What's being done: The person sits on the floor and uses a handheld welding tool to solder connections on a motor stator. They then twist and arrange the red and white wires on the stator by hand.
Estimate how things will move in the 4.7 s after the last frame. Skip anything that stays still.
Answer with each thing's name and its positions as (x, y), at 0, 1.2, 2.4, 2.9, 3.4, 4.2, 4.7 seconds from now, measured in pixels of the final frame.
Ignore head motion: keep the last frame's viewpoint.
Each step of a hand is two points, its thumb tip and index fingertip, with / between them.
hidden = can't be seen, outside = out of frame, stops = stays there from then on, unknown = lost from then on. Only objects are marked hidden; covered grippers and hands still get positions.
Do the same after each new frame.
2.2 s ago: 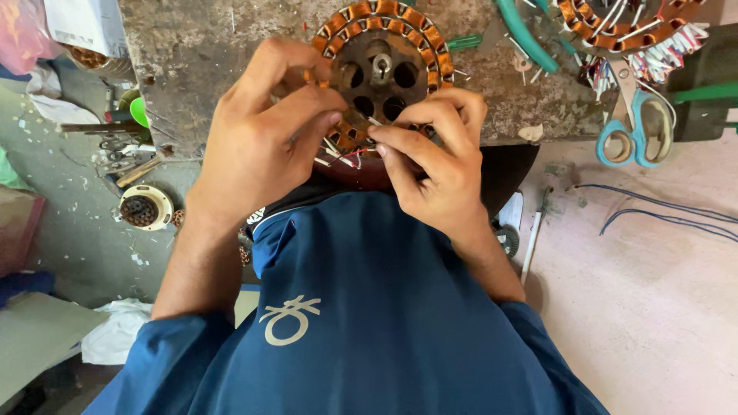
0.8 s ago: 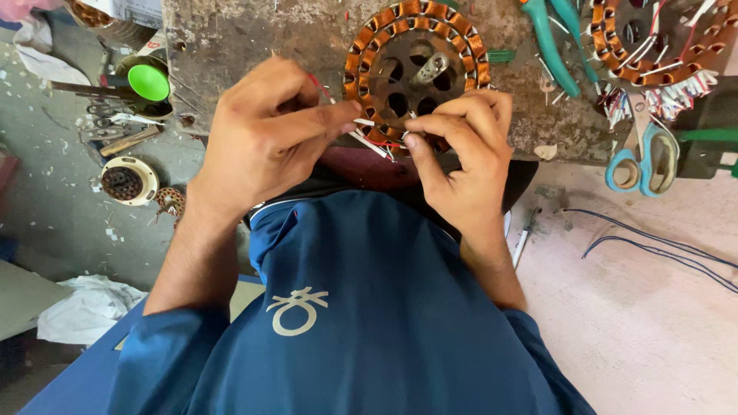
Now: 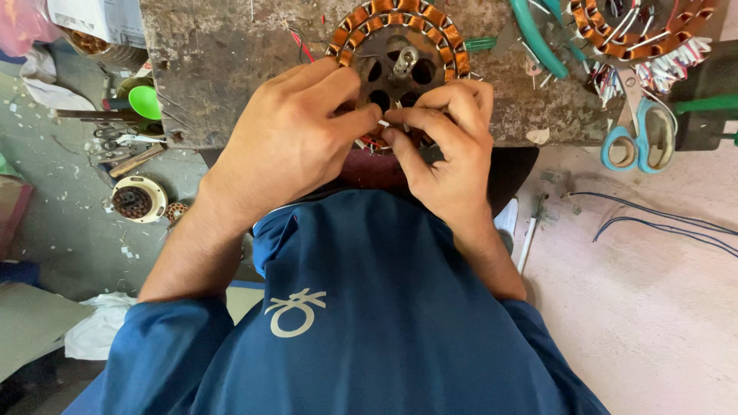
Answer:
copper-wound motor stator: (398, 71) (413, 73) (396, 74) (397, 73) (403, 72) (413, 72) (407, 74)
red and black lead wires with white sleeves: (375, 129) (396, 119) (362, 135) (365, 135) (377, 131) stops
left hand: (356, 133)/(366, 120) (382, 112)/(392, 100) (326, 137)/(315, 125) (339, 137)/(336, 121) (350, 126)/(356, 116) (349, 125)/(384, 93) (342, 128)/(367, 107)
right hand: (386, 133)/(393, 117) (408, 122)/(419, 115) (391, 140)/(401, 131) (391, 141)/(404, 133) (391, 139)/(403, 131) (389, 134)/(399, 121) (402, 141)/(407, 131)

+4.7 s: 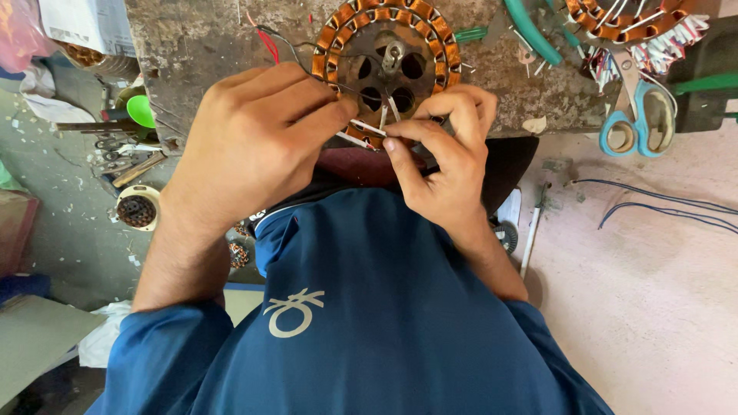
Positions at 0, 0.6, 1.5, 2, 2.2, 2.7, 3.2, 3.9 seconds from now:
red and black lead wires with white sleeves: (364, 127) (365, 126) (380, 134) (357, 119) (351, 101) (344, 99) (346, 96) (348, 94)
left hand: (323, 129)/(346, 107) (342, 122)/(344, 116) (374, 141)/(380, 107) (342, 135)/(352, 115) (324, 141)/(335, 122) (318, 132)/(329, 117) (329, 126)/(335, 110) (338, 130)/(340, 119)
right hand: (391, 139)/(395, 128) (386, 138)/(392, 127) (379, 173)/(389, 149) (368, 147)/(377, 131) (367, 138)/(377, 124) (359, 135)/(364, 121) (360, 130)/(359, 117) (362, 132)/(369, 121)

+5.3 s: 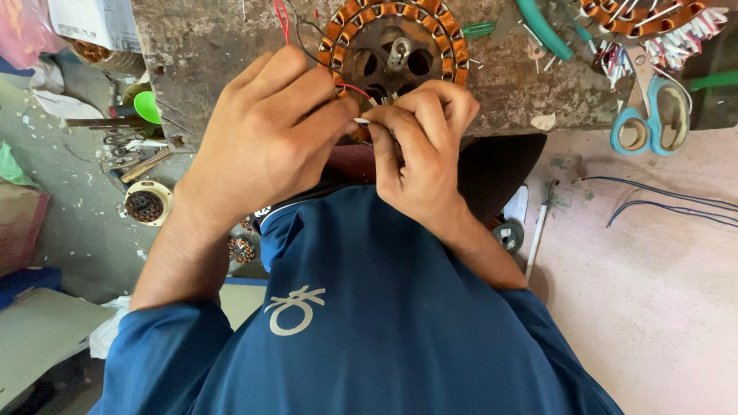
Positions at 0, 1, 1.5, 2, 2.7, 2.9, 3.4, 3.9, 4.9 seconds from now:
copper-wound motor stator: (392, 69) (390, 66) (395, 92) stops
red and black lead wires with white sleeves: (354, 91) (370, 73) (402, 92) (392, 60) (405, 41) (409, 41) (423, 71) (412, 72) (422, 55)
left hand: (342, 127)/(348, 110) (371, 115)/(375, 99) (391, 121)/(380, 106) (426, 58)/(422, 17) (446, 5)/outside (447, 15)/outside (426, 49)/outside (411, 85)/(446, 12) (396, 17)/(423, 12)
right hand: (370, 124)/(373, 114) (387, 127)/(415, 79) (396, 140)/(420, 86) (415, 98)/(438, 50) (389, 123)/(407, 77) (384, 121)/(418, 69) (413, 109)/(465, 40) (415, 105)/(461, 38) (442, 86)/(459, 35)

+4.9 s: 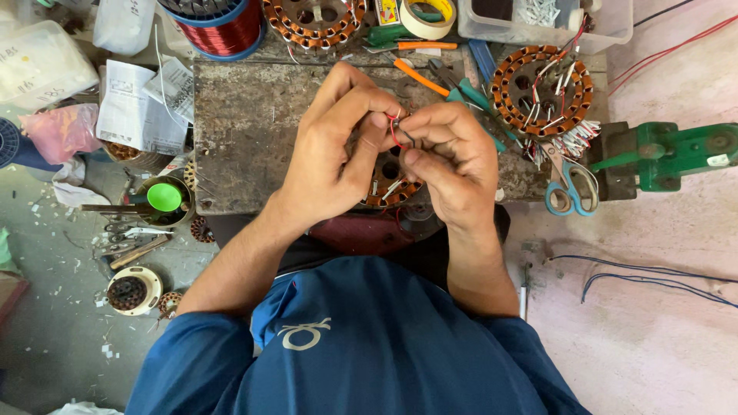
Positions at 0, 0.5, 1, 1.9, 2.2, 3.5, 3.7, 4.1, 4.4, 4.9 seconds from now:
red and black lead wires with white sleeves: (395, 134) (406, 144) (397, 142) (405, 150) (401, 148) (399, 139) (403, 127) (423, 117) (418, 122) (420, 131)
left hand: (380, 113)/(394, 111) (405, 133)/(403, 129) (396, 142)/(399, 137) (382, 153)/(400, 130) (382, 145)/(395, 134) (393, 139)/(394, 136) (400, 129)/(398, 129) (416, 121)/(420, 111) (409, 127)/(410, 113) (406, 130)/(407, 124)
right hand: (409, 154)/(416, 125) (418, 159)/(416, 140) (413, 166)/(417, 132) (414, 160)/(422, 131) (415, 158)/(426, 134) (407, 142)/(413, 128) (409, 136)/(415, 121) (433, 117)/(439, 101) (424, 123)/(434, 116) (430, 129)/(438, 120)

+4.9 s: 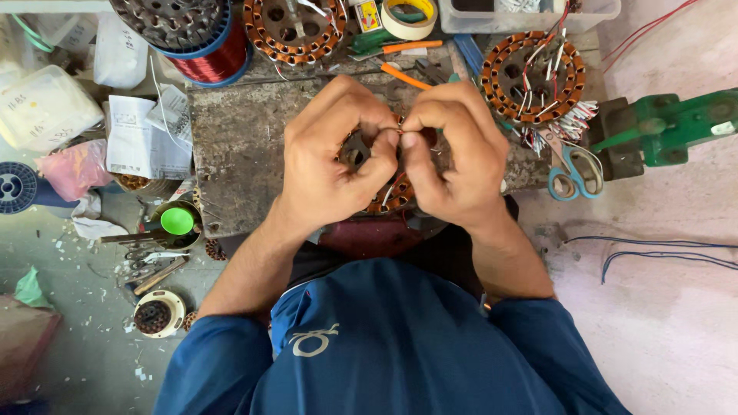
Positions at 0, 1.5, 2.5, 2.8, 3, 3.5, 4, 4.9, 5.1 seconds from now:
red and black lead wires with white sleeves: (399, 133) (392, 148) (397, 140) (403, 154) (420, 159) (398, 165) (399, 163) (409, 161) (410, 161)
left hand: (385, 133)/(385, 127) (385, 135)/(385, 133) (407, 144)/(405, 138) (415, 161)/(416, 152) (422, 165)/(420, 154) (416, 168)/(412, 169) (419, 169)/(416, 169) (419, 170)/(415, 153) (425, 164)/(420, 151)
right hand: (409, 129)/(415, 120) (399, 155)/(406, 133) (405, 151)/(424, 135) (438, 163)/(440, 137) (435, 162)/(440, 145) (430, 166)/(435, 155) (433, 160)/(442, 157) (436, 161)/(441, 161) (436, 151)/(444, 154)

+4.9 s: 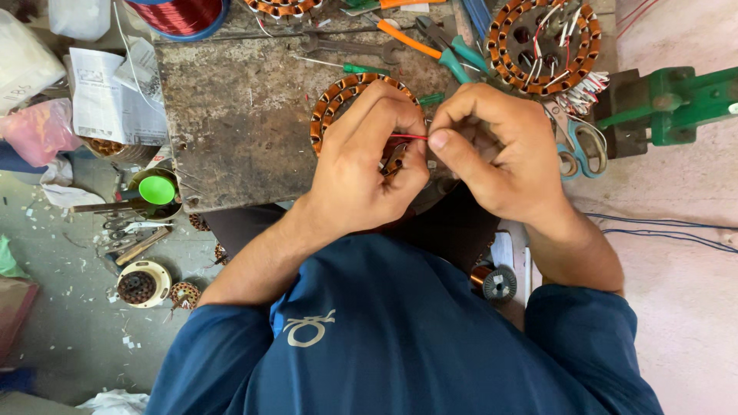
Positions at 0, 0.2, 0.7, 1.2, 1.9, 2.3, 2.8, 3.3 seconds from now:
red and black lead wires with white sleeves: (407, 136) (408, 136) (407, 123) (423, 133) (432, 130) (418, 125) (405, 141) (422, 138)
left hand: (418, 146)/(415, 127) (425, 140)/(420, 124) (422, 127)/(419, 117) (427, 142)/(426, 129) (426, 138)/(429, 124) (430, 132)/(427, 117) (416, 145)/(420, 137) (419, 138)/(421, 128)
right hand: (437, 136)/(442, 137) (437, 124)/(446, 128) (444, 126)/(443, 115) (437, 119)/(449, 112) (449, 122)/(455, 120) (442, 123)/(445, 121) (443, 129)/(449, 122) (446, 140)/(455, 124)

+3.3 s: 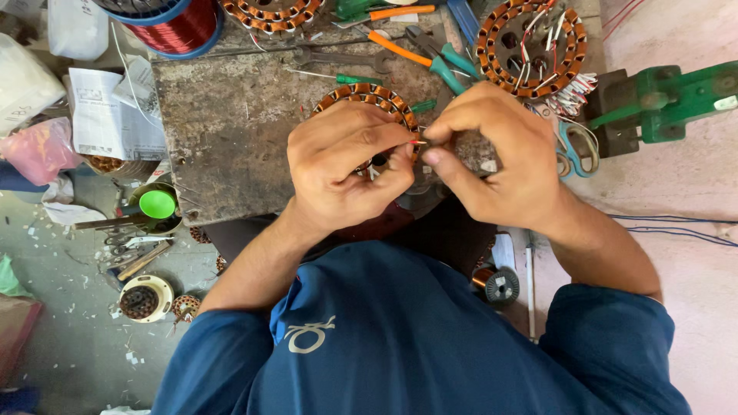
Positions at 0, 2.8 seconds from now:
red and black lead wires with white sleeves: (409, 144) (389, 110)
left hand: (406, 144)/(407, 135) (392, 116)/(394, 105)

